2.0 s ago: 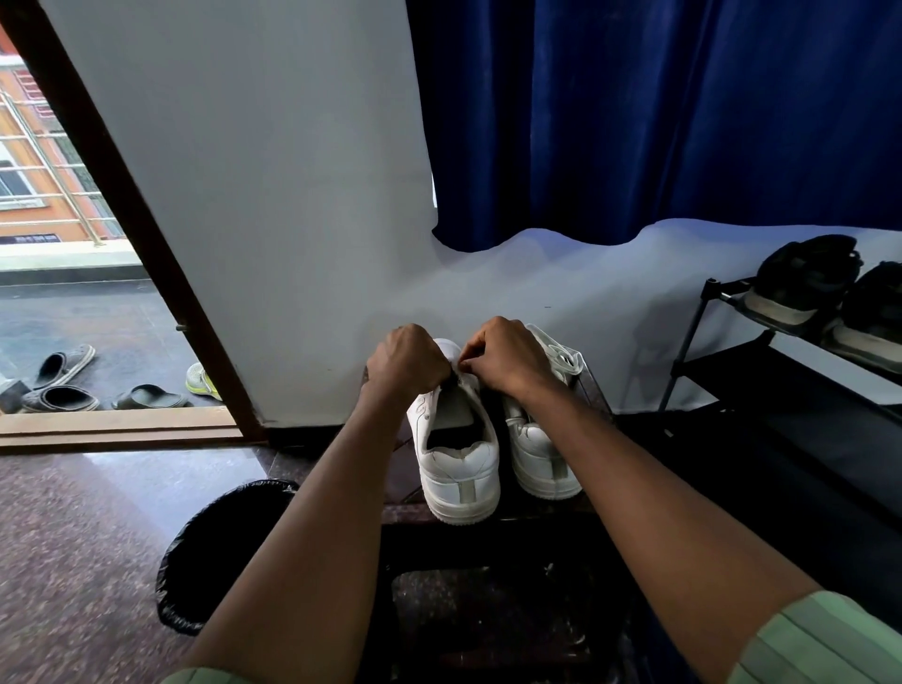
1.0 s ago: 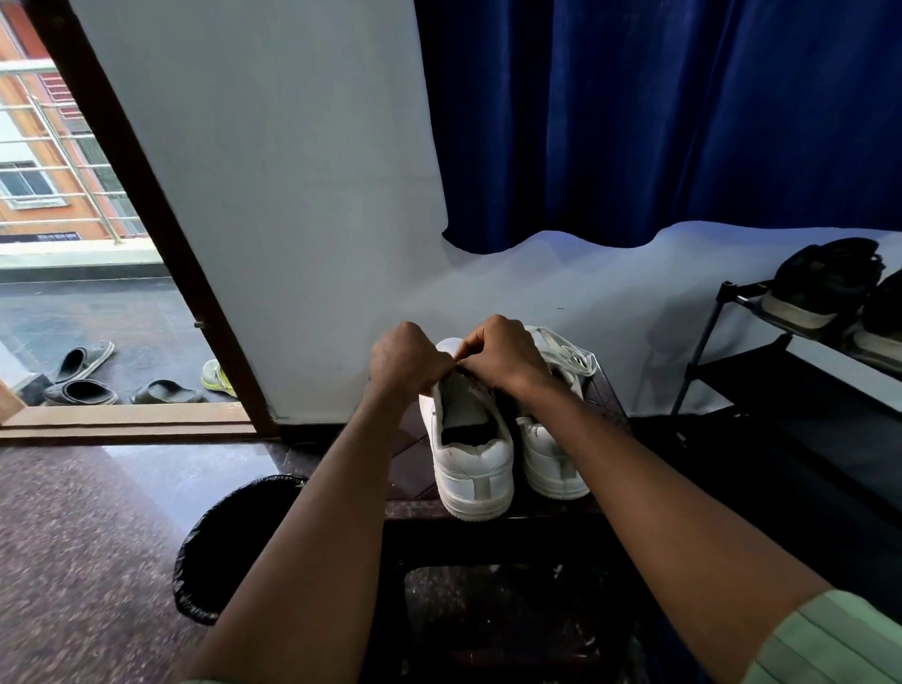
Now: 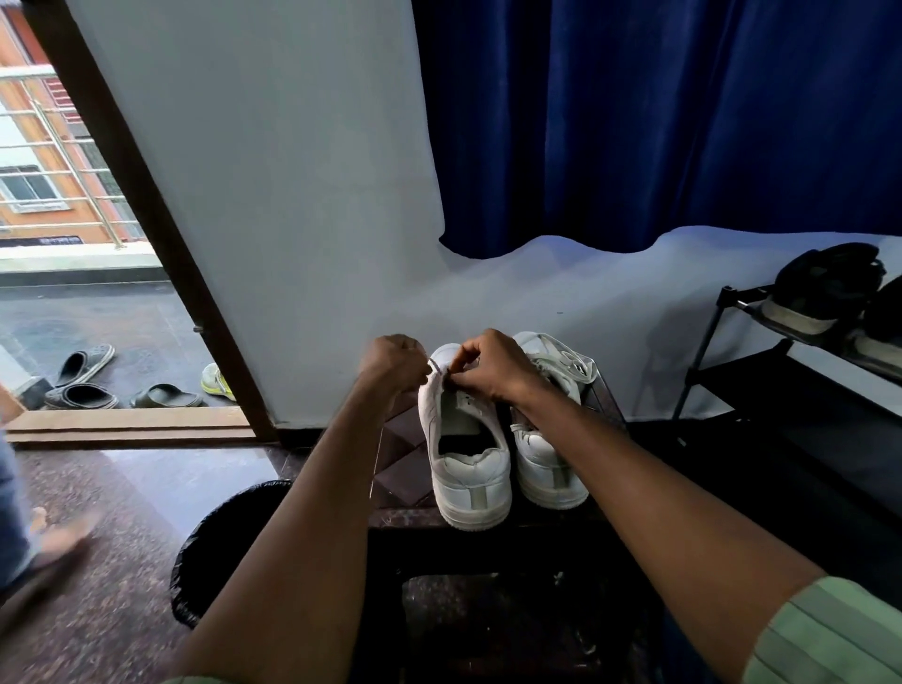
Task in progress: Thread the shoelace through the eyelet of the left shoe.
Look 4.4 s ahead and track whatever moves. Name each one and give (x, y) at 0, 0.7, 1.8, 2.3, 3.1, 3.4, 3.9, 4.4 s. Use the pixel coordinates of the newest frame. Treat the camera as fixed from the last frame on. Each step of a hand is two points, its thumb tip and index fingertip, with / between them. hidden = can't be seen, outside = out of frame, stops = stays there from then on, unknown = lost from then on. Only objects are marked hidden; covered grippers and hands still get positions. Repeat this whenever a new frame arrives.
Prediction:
white shoelace: (437, 368) (443, 360) (455, 373) (455, 372) (454, 360) (468, 365) (476, 358) (469, 349)
left hand: (419, 360)/(426, 358) (436, 324)/(439, 357) (450, 360)/(426, 372) (406, 299)/(410, 342) (446, 329)/(448, 341) (435, 300)/(428, 344) (434, 319)/(454, 306) (449, 315)/(470, 305)
right hand: (447, 380)/(453, 377) (451, 381)/(455, 376) (458, 382)/(459, 375) (492, 361)/(483, 350) (484, 378)/(466, 364) (505, 332)/(487, 313) (511, 325)/(486, 281) (502, 347)/(472, 320)

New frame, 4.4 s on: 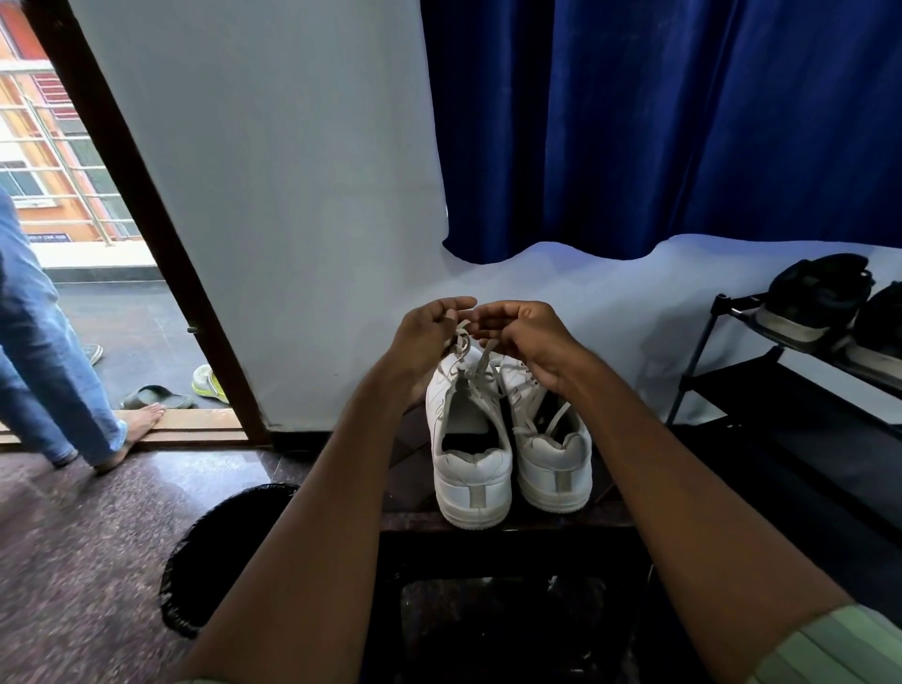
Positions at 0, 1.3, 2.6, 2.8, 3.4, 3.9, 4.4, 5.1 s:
white shoelace: (471, 353) (458, 369) (459, 355) (458, 356) (462, 341) (475, 322) (474, 351) (488, 325)
left hand: (451, 319)/(472, 309) (425, 391)/(442, 369) (467, 307)/(473, 298) (463, 307)/(470, 301) (477, 306)/(485, 326) (456, 300)/(468, 319) (473, 306)/(483, 327) (498, 357)/(478, 361)
right hand: (503, 351)/(474, 324) (482, 353)/(468, 345) (467, 317)/(464, 317) (467, 324)/(458, 318) (510, 287)/(503, 279) (507, 283)/(508, 309) (481, 281)/(495, 328) (528, 258)/(516, 292)

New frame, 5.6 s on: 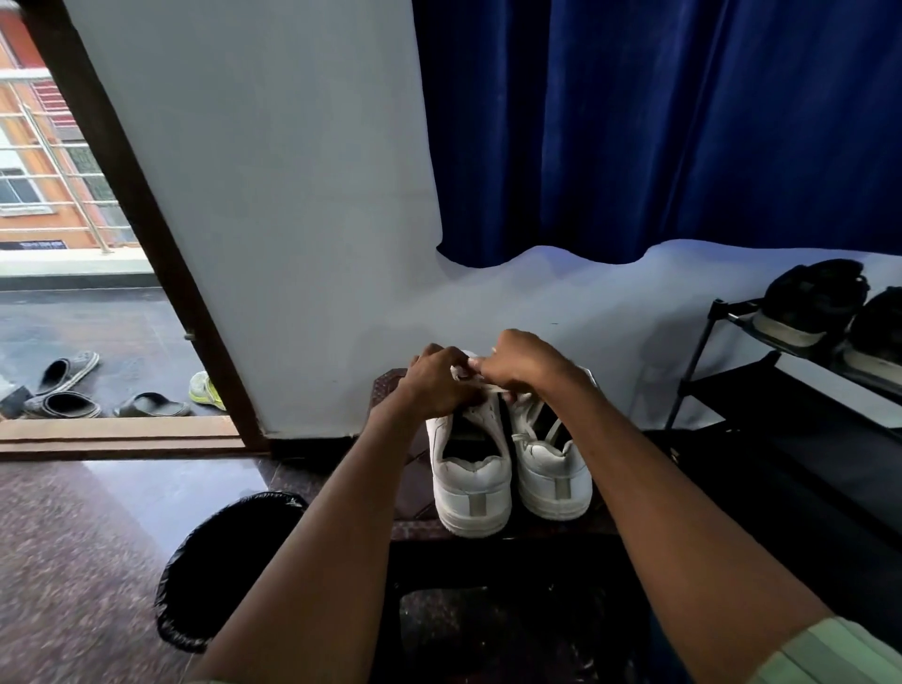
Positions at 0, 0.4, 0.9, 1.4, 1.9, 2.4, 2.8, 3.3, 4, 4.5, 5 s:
white shoelace: (475, 378) (461, 349) (471, 347) (489, 346) (452, 333) (445, 341) (450, 340) (450, 348) (469, 368) (470, 379) (482, 380)
left hand: (479, 393)/(466, 368) (483, 396)/(468, 360) (484, 392)/(466, 360) (498, 350)/(491, 353) (416, 341)/(416, 360) (392, 354)/(396, 358) (405, 352)/(412, 353) (397, 357)/(414, 353) (474, 357)/(477, 346) (451, 373)/(467, 368) (461, 378)/(463, 379)
right hand: (470, 360)/(496, 376) (440, 315)/(434, 324) (450, 296)/(454, 319) (523, 282)/(518, 306) (483, 317)/(485, 340) (486, 336)/(487, 347) (488, 334)/(488, 345) (485, 339)/(484, 352) (477, 345)/(482, 351) (467, 394)/(480, 393) (487, 377)/(495, 387)

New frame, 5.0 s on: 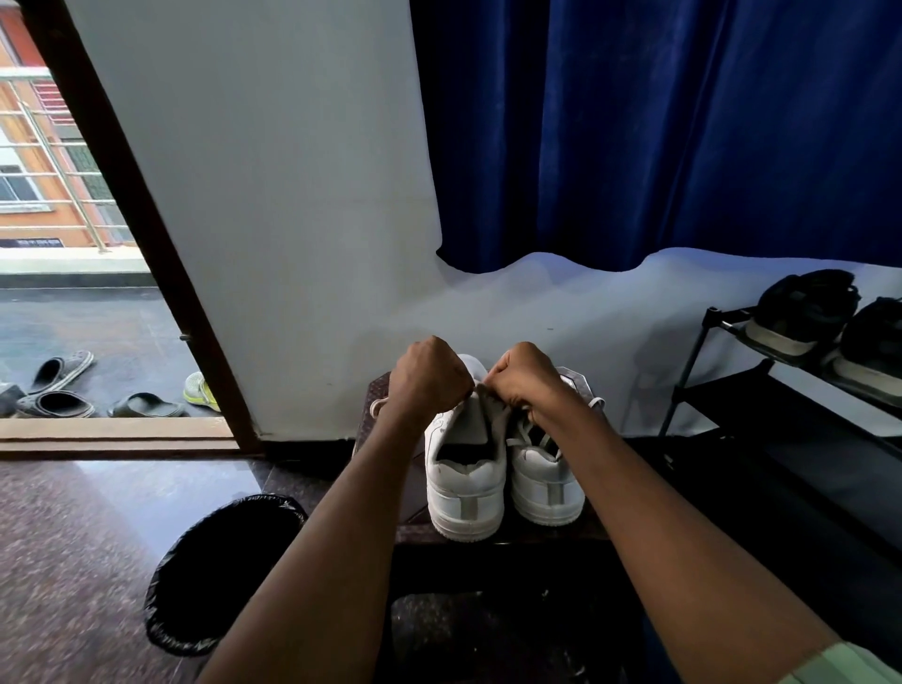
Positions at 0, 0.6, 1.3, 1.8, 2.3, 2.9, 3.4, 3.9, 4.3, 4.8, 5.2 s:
white shoelace: (476, 385) (477, 385) (478, 386) (471, 385) (468, 381) (469, 377) (487, 379) (492, 368) (481, 382) (487, 369) (491, 368)
left hand: (456, 383)/(458, 384) (453, 378)/(446, 381) (478, 389)/(470, 367) (463, 333)/(473, 336) (452, 310)/(462, 317) (449, 302)/(463, 318) (473, 406)/(470, 360) (453, 391)/(454, 370) (454, 371)/(450, 372) (487, 345)/(489, 363) (493, 338)/(501, 352)
right hand: (482, 382)/(490, 392) (488, 392)/(493, 396) (474, 374)/(487, 389) (513, 346)/(513, 355) (519, 315)/(516, 335) (480, 328)/(505, 344) (488, 338)/(520, 347) (488, 336)/(521, 356) (512, 383)/(502, 370) (483, 329)/(477, 336) (492, 324)/(489, 329)

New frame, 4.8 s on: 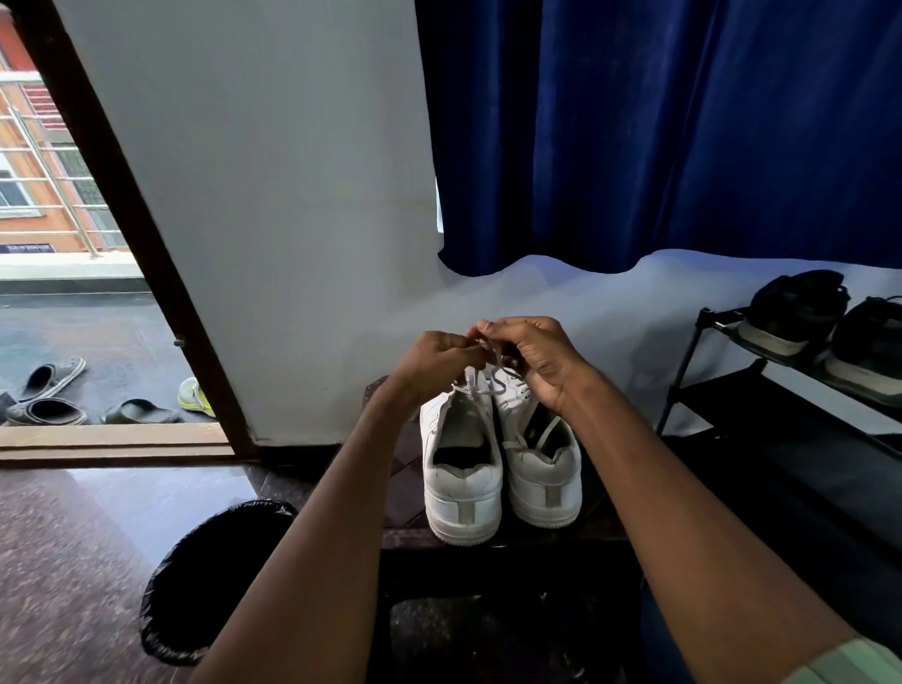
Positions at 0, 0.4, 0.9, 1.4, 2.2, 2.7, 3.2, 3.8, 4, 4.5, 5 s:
white shoelace: (483, 371) (488, 370) (482, 380) (472, 378) (473, 379) (464, 387) (449, 390) stops
left hand: (483, 348)/(486, 365) (490, 341)/(498, 354) (462, 301)/(470, 318) (468, 317)/(475, 344) (461, 336)/(461, 366) (446, 399)/(435, 403) (421, 403)/(436, 395) (434, 403)/(431, 406) (432, 393)/(433, 398) (417, 355)/(420, 377) (428, 327)/(418, 356)
right hand: (479, 331)/(474, 338) (488, 326)/(485, 332) (478, 323)/(473, 329) (470, 338)/(468, 328) (477, 351)/(477, 334) (472, 376)/(469, 379) (466, 389)/(463, 394) (450, 393)/(452, 392) (454, 395)/(453, 393) (468, 386)/(464, 377) (470, 385)/(463, 377)

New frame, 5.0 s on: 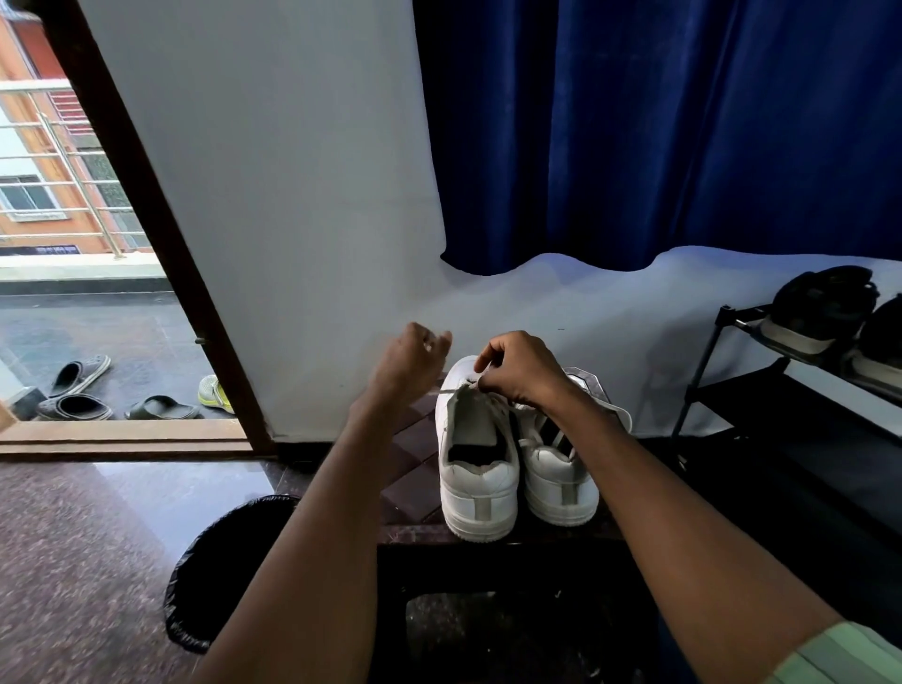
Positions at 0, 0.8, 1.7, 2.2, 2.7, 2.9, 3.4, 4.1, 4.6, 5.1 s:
white shoelace: (458, 388) (460, 383) (464, 385) (469, 383) (466, 385) (467, 366) (441, 334) (474, 365) stops
left hand: (444, 325)/(434, 354) (449, 333)/(445, 366) (443, 365)/(448, 381) (456, 362)/(451, 378) (445, 344)/(443, 374) (468, 341)/(458, 369) (435, 304)/(439, 321) (477, 312)/(474, 356) (478, 326)/(484, 345) (477, 317)/(479, 340)
right hand: (486, 383)/(479, 375) (468, 386)/(480, 371) (486, 388)/(482, 382) (497, 384)/(491, 369) (504, 381)/(498, 375) (473, 371)/(466, 349) (482, 351)/(485, 360) (488, 328)/(478, 336) (485, 310)/(471, 328) (475, 335)/(471, 338)

